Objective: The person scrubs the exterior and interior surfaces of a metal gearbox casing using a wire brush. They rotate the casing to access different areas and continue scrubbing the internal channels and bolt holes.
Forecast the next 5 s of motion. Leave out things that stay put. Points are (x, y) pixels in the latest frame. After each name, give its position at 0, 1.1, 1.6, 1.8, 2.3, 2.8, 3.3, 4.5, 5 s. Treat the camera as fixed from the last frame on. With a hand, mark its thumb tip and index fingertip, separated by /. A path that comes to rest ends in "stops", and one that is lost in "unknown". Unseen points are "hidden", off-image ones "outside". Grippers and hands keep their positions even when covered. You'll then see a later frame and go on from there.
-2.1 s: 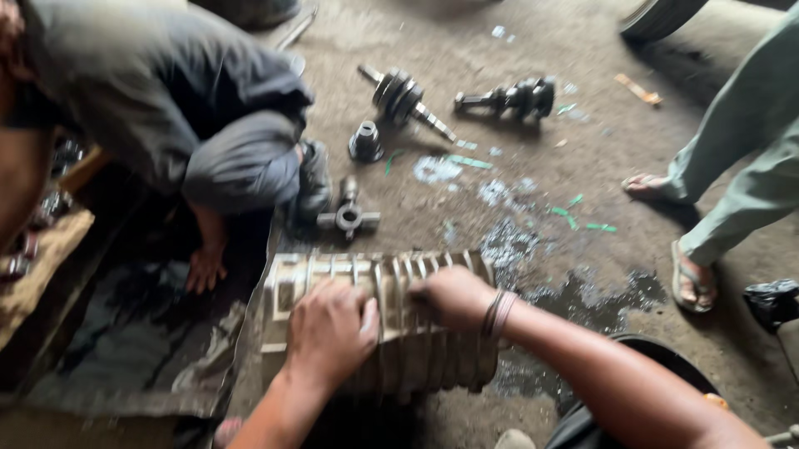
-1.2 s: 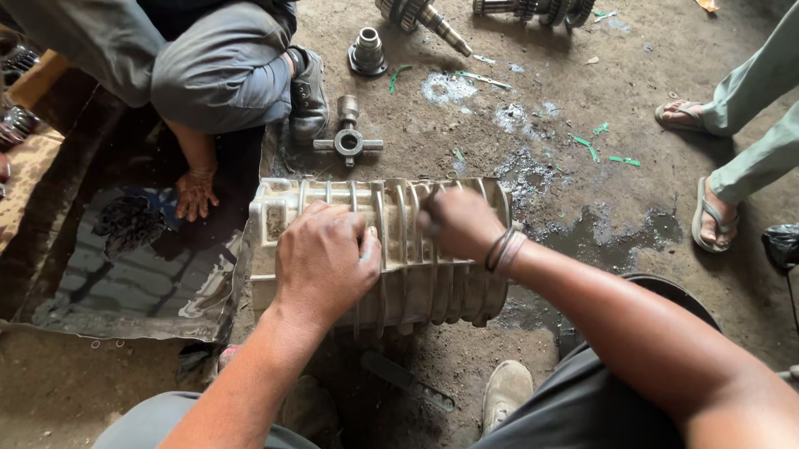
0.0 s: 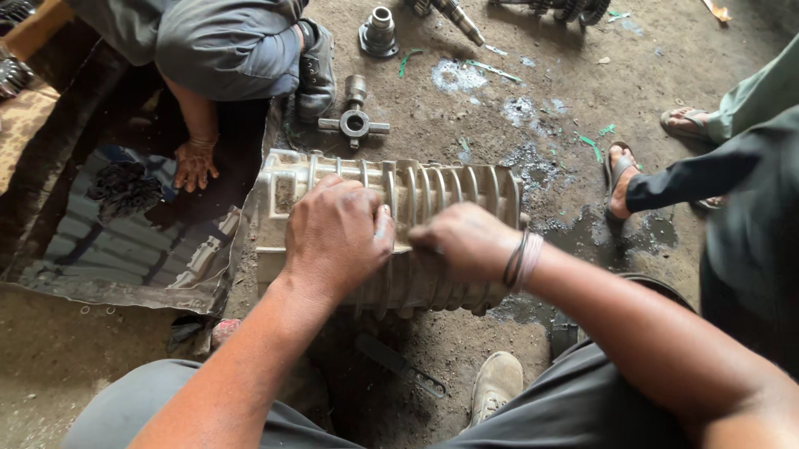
ribbed aluminium gearbox casing: (387, 234) (386, 233) (396, 226) (398, 226) (424, 209) (437, 208) (450, 225) (454, 219) (447, 215)
thin flat metal scraper blade: hidden (457, 183) (420, 211) (422, 232) (420, 201) (442, 140) (429, 185) hidden (458, 187)
left hand: (379, 208)/(374, 218) (377, 207)/(372, 221) (387, 199)/(373, 213) (385, 200)/(375, 215) (391, 197)/(368, 211) (389, 189)/(381, 201) (396, 188)/(380, 208) (417, 195)/(392, 212) (406, 197)/(384, 212)
right hand: (436, 229)/(417, 234) (424, 203)/(441, 209) (412, 218)/(423, 219) (413, 233)/(418, 236) (412, 214)/(420, 225) (419, 170)/(414, 192) (414, 197)/(409, 211) (432, 173)/(422, 199) (430, 200)/(432, 226)

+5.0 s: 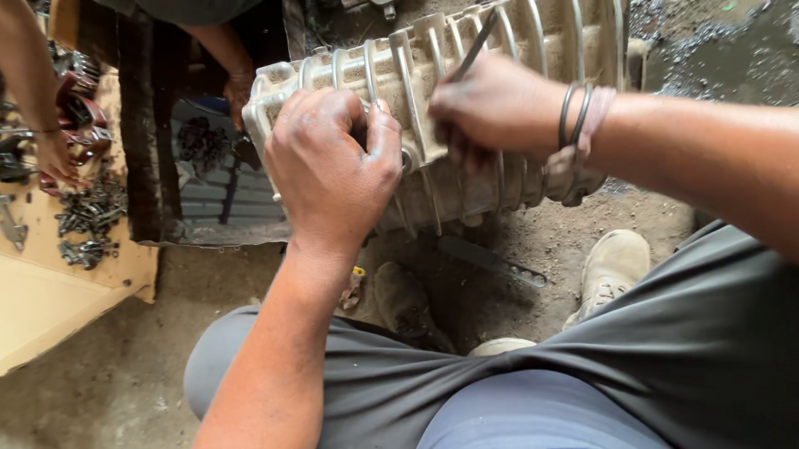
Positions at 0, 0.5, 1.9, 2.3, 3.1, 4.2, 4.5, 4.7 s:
ribbed aluminium gearbox casing: (443, 115) (436, 121) (418, 115) (397, 138) (366, 159) (394, 129) (395, 125) (401, 118)
thin flat metal scraper blade: (472, 52) (468, 62) (431, 105) (450, 43) (417, 64) (382, 78) (385, 75) (382, 96)
left hand: (377, 109)/(351, 143) (370, 104)/(354, 140) (357, 93)/(344, 130) (349, 105)/(352, 135) (348, 104)/(346, 159) (340, 131)/(336, 177) stops
right hand: (434, 88)/(445, 124) (424, 88)/(431, 120) (414, 107)/(426, 122) (404, 92)/(416, 94) (378, 118)/(391, 97) (366, 60)/(363, 59) (373, 62)/(374, 56) (372, 66)/(379, 63)

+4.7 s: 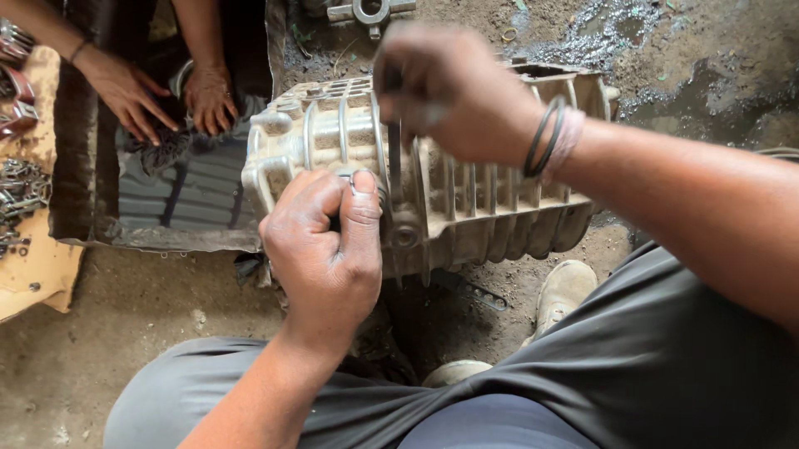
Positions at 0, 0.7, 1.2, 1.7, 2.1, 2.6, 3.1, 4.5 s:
ribbed aluminium gearbox casing: (427, 168) (449, 164) (451, 161) (441, 167) (446, 167) (438, 177) (437, 180) (442, 174)
thin flat metal scraper blade: (393, 131) (417, 102) (394, 157) (379, 113) (391, 101) (417, 114) (433, 90) (418, 142)
left hand: (365, 170)/(349, 215) (358, 161)/(361, 204) (362, 158)/(365, 202) (353, 153)/(358, 197) (362, 164)/(368, 206) (359, 167)/(363, 204) (362, 171)/(362, 208) (357, 170)/(364, 201)
right hand: (386, 99)/(395, 99) (418, 112)/(404, 72) (409, 187)/(437, 185) (374, 153)/(398, 164) (381, 138)/(399, 153) (399, 159)/(398, 156) (399, 120)/(402, 131) (384, 155)/(395, 187)

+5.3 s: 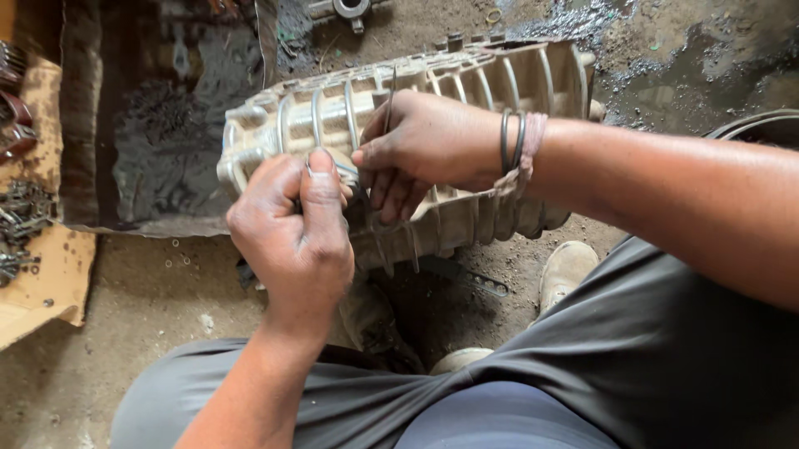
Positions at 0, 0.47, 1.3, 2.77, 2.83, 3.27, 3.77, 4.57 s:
ribbed aluminium gearbox casing: (409, 150) (394, 208) hidden (449, 156) (452, 154) (447, 145) (422, 158) (447, 147)
thin flat metal scraper blade: (388, 118) (400, 167) hidden (370, 214) (370, 215) (356, 229) (373, 236) (375, 171)
oily gearbox end cover with bearings: hidden outside outside (247, 349) (245, 344) (178, 205) (228, 182) (189, 91)
left hand: (318, 148)/(332, 191) (322, 172)/(340, 178) outside unknown
right hand: (353, 133)/(367, 167) (339, 186)/(302, 154) unknown

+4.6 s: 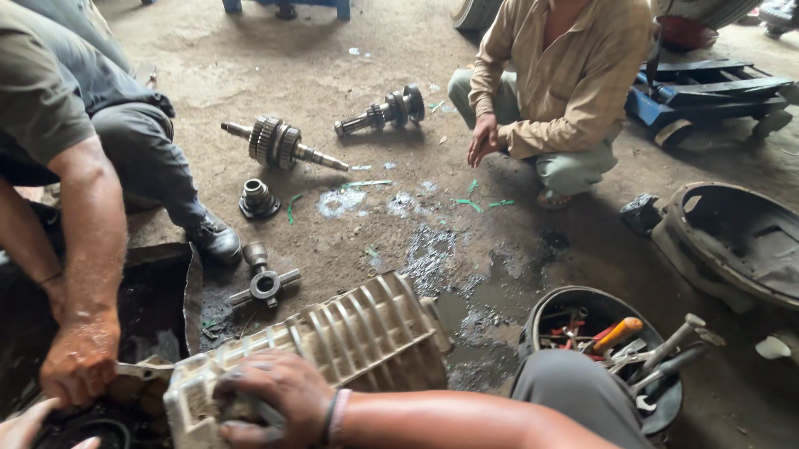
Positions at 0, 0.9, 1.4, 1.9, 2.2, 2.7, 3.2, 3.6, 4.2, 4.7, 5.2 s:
ribbed aluminium gearbox casing: (312, 374) (314, 393) (309, 391) (304, 395) (330, 401) (319, 408) (320, 417) (312, 411) (294, 416) (297, 419) (298, 422)
thin flat metal scraper blade: (262, 409) (253, 412) (248, 409) (248, 414) (272, 404) (285, 378) (295, 355) (304, 338) (285, 354) (278, 354) (287, 350)
oily gearbox end cover with bearings: (94, 418) (92, 440) stops
left hand: (88, 421)/(53, 395) (195, 410)/(155, 411) (198, 408)/(152, 409) (181, 400)/(134, 390) (234, 387)/(214, 360) (260, 367)/(248, 342) (266, 378)/(266, 362) (238, 425)/(241, 395) (238, 440)/(241, 404) (240, 447)/(243, 409) (246, 446)/(249, 411)
right hand: (225, 435)/(232, 399) (218, 444)/(219, 398) (214, 443)/(216, 397) (207, 442)/(210, 401) (259, 384)/(235, 383) (313, 315)/(311, 344) (293, 373)/(296, 376) (282, 366)/(285, 374) (271, 364)/(275, 375) (265, 356)/(272, 364) (276, 339)/(267, 301)

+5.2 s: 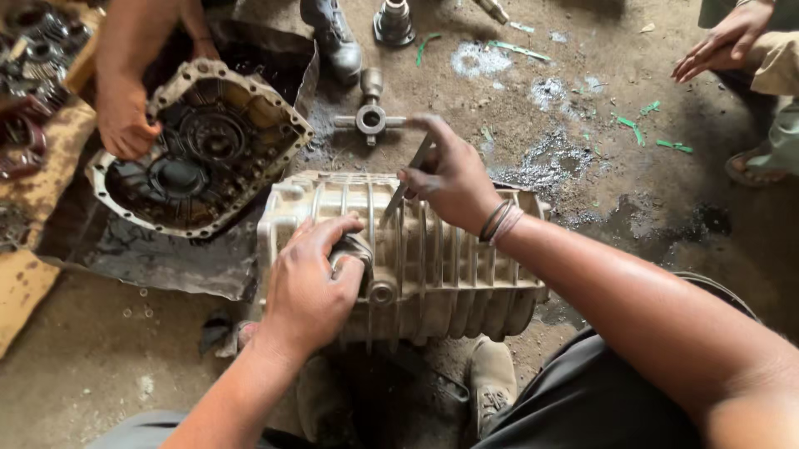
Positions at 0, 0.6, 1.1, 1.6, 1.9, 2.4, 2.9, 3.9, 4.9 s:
thin flat metal scraper blade: (407, 181) (394, 201) (393, 222) (390, 226) (404, 225) (411, 234) (389, 287) (418, 235) (412, 234)
right hand: (403, 163)/(410, 116) (404, 169)/(414, 151) (389, 193)/(401, 174) (386, 197)/(398, 172) (407, 215)/(416, 187) (418, 234)/(425, 224) (419, 326)/(421, 318) (395, 254)/(404, 245) (402, 252)/(408, 250)

